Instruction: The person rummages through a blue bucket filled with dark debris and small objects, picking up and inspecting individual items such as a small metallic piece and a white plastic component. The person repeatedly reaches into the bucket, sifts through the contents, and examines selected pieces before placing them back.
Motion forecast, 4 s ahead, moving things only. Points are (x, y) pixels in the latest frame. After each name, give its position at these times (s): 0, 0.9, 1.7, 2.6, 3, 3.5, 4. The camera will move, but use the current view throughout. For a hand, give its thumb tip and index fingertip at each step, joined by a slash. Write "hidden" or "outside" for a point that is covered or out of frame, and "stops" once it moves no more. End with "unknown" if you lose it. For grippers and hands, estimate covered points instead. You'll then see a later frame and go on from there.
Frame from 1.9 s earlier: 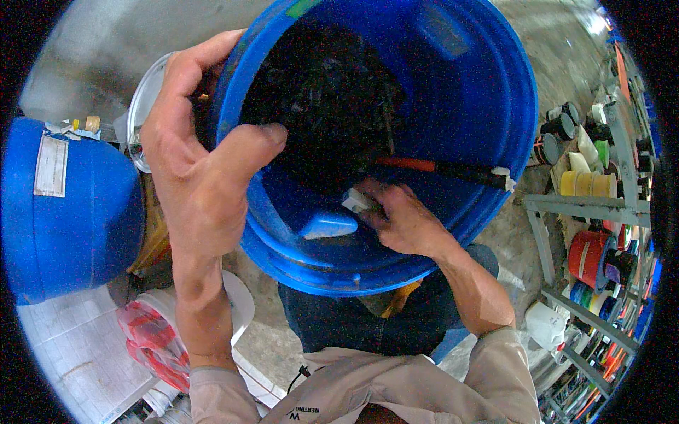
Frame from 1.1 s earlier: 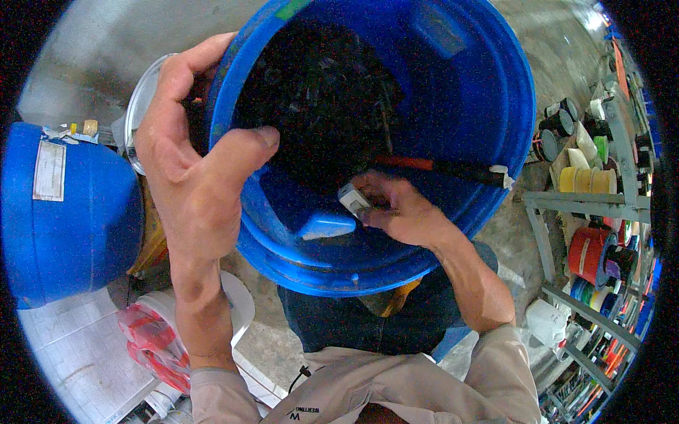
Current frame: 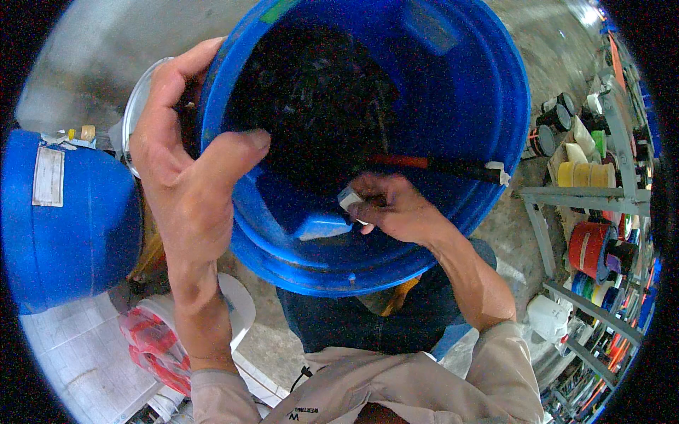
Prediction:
blue plastic barrel: (366, 136) (365, 147) (348, 137) (365, 144) (374, 149) (376, 149) (364, 149)
small white rectangular plastic component: (352, 205) (359, 88) stops
small thin metallic piece: hidden hidden hidden (342, 143) (349, 163) (364, 184) hidden
left hand: (253, 143)/(231, 48) (267, 143)/(246, 56) (262, 148)/(239, 58) (253, 133)/(229, 55) (259, 138)/(235, 57) (254, 144)/(230, 63) (251, 131)/(230, 57)
right hand: (351, 215)/(344, 204) (342, 112)/(340, 100) (327, 127)/(323, 118) (351, 153)/(330, 128) (353, 173)/(348, 160) (372, 196)/(368, 189) unknown

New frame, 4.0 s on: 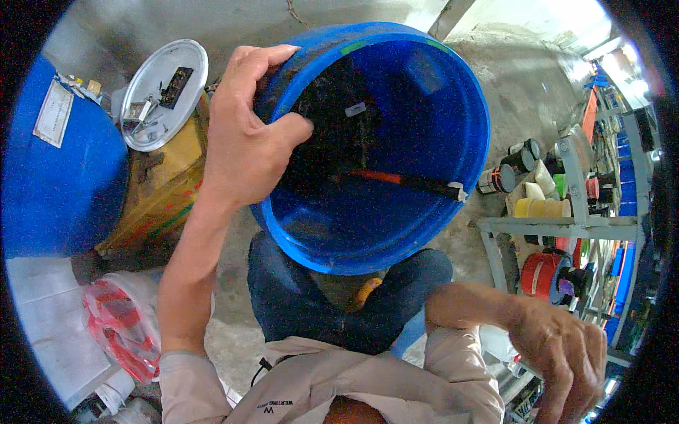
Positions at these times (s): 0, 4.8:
blue plastic barrel: (371, 146) (357, 150)
left hand: (293, 117)/(294, 59) (306, 109)/(300, 47)
right hand: (559, 412)/outside (605, 316)/(621, 314)

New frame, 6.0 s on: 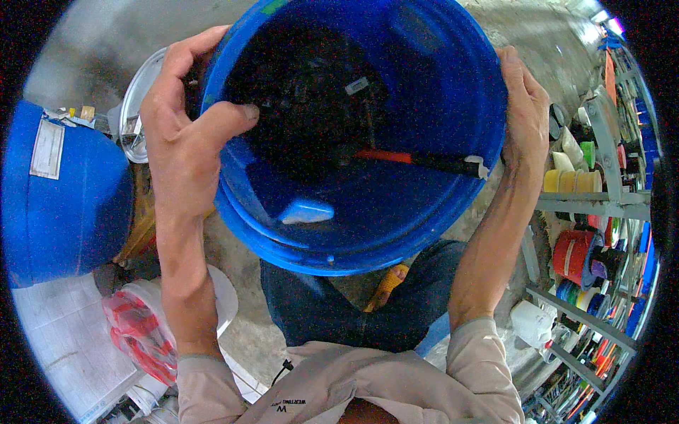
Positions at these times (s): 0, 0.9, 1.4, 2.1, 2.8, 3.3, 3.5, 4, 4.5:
blue plastic barrel: (353, 122) (349, 122) (347, 120) (335, 114) (334, 107) (332, 98) (320, 94) (309, 60) (244, 32)
left hand: (242, 108)/(233, 36) (243, 102)/(234, 30) (243, 99)/(234, 29) (222, 72)/(218, 11) (218, 56)/(219, 4) (225, 44)/(229, 0) (219, 40)/(220, 2) (166, 67)/(158, 65) (180, 166)/(181, 165)
right hand: (499, 52)/(487, 58) (495, 50)/(486, 54) (494, 46)/(486, 53) (492, 46)/(480, 65) (491, 54)/(482, 65) (367, 196)/(387, 155) (347, 265)/(361, 224) (352, 185)/(370, 184) (284, 94)/(308, 83)

